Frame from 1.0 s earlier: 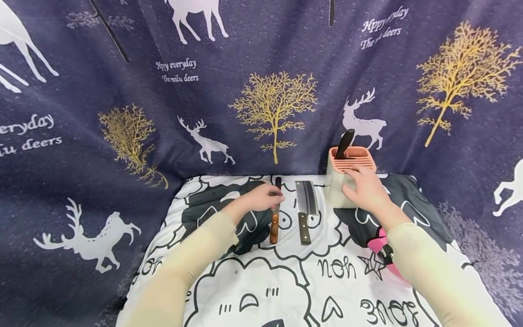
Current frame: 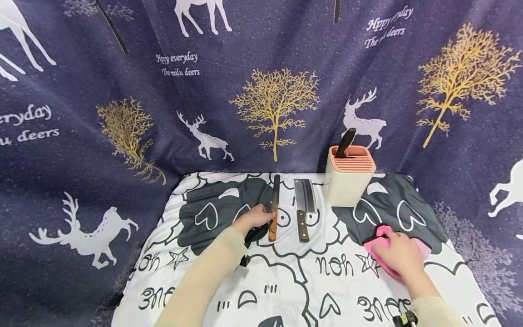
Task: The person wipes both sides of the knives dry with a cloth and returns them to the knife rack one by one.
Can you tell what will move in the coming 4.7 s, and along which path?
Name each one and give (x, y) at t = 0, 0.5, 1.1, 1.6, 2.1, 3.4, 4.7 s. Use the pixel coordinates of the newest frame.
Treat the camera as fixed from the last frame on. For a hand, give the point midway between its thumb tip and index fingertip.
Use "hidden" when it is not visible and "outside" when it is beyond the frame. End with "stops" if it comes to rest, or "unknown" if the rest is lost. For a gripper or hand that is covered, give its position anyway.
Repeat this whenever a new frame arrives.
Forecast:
pink cloth with black trim: (397, 252) (393, 250) (395, 251) (395, 253) (398, 254) (396, 246) (272, 223)
left hand: (269, 216) (270, 216) (269, 219) (269, 220) (271, 220) (276, 220) (288, 229)
right hand: (380, 238) (378, 243) (381, 241) (381, 242) (381, 242) (397, 245) (309, 207)

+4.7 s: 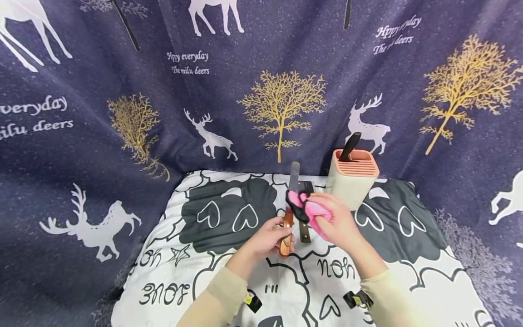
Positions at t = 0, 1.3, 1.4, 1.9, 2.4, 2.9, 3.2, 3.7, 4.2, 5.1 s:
long knife with wooden handle: (289, 212) (291, 218) (291, 219) (292, 221) (295, 227) (297, 240) (295, 240) (293, 240) (281, 239) (285, 224)
pink cloth with black trim: (310, 211) (294, 203) (295, 203) (298, 199) (306, 190) (313, 192) (312, 190) (314, 192) (323, 186) (285, 219)
left hand: (292, 229) (294, 235) (294, 234) (295, 239) (297, 246) (298, 261) (297, 264) (294, 262) (283, 261) (286, 242)
right hand: (314, 208) (291, 202) (291, 200) (293, 193) (302, 181) (308, 182) (309, 180) (311, 182) (321, 175) (280, 223)

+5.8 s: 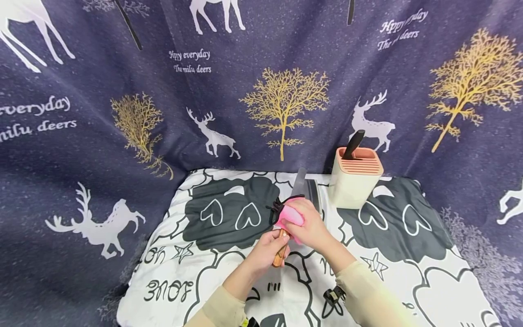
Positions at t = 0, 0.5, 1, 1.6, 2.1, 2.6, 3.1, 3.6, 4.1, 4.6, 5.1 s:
long knife with wooden handle: (288, 222) (291, 224) (292, 229) (297, 241) (298, 245) (288, 235) (286, 231) (291, 232) (292, 233) (291, 233) (293, 239)
pink cloth with black trim: (290, 215) (295, 211) (302, 205) (319, 199) (328, 197) (337, 196) (302, 213) (289, 221) (293, 216) (297, 206) (307, 196)
left hand: (290, 240) (293, 245) (293, 252) (297, 263) (296, 268) (287, 259) (287, 253) (293, 254) (295, 257) (293, 256) (294, 265)
right hand: (283, 216) (289, 208) (297, 201) (317, 195) (327, 189) (340, 186) (299, 206) (283, 222) (287, 218) (290, 205) (303, 194)

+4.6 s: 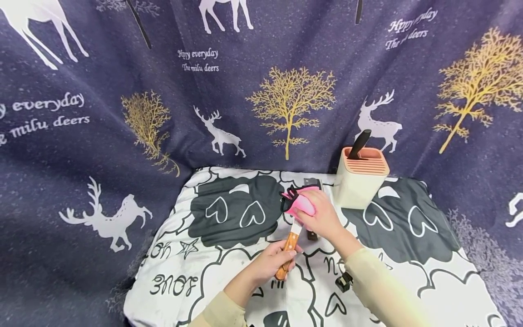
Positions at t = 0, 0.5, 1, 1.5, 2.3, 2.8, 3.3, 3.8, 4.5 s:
long knife with wooden handle: (295, 232) (297, 238) (299, 244) (293, 241) (288, 212) (289, 210) (288, 212) (290, 213) (282, 211)
pink cloth with black trim: (302, 204) (312, 195) (320, 192) (335, 195) (312, 216) (292, 220) (287, 233) (288, 240) (316, 253)
left hand: (297, 254) (298, 263) (299, 271) (293, 266) (285, 227) (284, 224) (282, 222) (285, 224) (281, 224)
right hand: (295, 204) (308, 193) (318, 188) (335, 186) (312, 213) (292, 223) (286, 238) (287, 247) (310, 249)

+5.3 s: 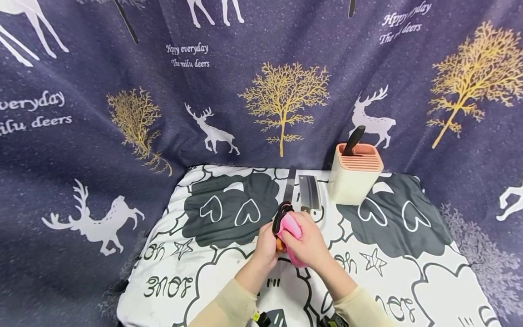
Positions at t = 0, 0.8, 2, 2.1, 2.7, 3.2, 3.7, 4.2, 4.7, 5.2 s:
long knife with wooden handle: (286, 209) (284, 211) (283, 210) (282, 209) (285, 213) (283, 214) (284, 217) (286, 220) (285, 223) (289, 228)
pink cloth with black trim: (289, 230) (287, 243) (299, 266) (302, 262) (301, 259) (301, 260) (306, 260) (309, 241) (286, 223) (291, 216)
left hand: (285, 223) (281, 224) (280, 223) (279, 222) (283, 228) (285, 232) (281, 230) (283, 234) (283, 241) (287, 239)
right hand: (284, 225) (281, 239) (290, 259) (295, 252) (300, 243) (298, 243) (304, 243) (305, 228) (282, 227) (285, 218)

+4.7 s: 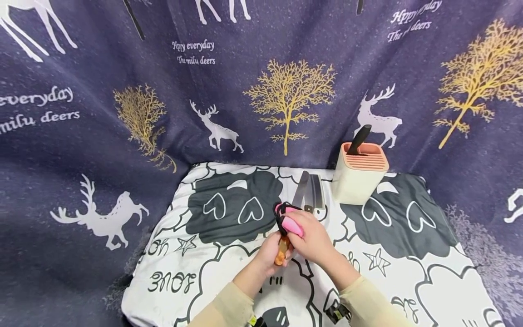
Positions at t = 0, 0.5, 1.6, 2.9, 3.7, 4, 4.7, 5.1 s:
long knife with wooden handle: (289, 222) (293, 227) (294, 231) (283, 228) (292, 228) (293, 229) (294, 230) (298, 238)
pink cloth with black trim: (290, 222) (295, 214) (312, 194) (333, 195) (296, 227) (298, 226) (307, 214) (323, 208)
left hand: (287, 240) (290, 237) (290, 246) (279, 244) (287, 239) (289, 242) (290, 246) (292, 254)
right hand: (286, 225) (289, 216) (307, 189) (334, 186) (292, 228) (295, 227) (306, 213) (322, 206)

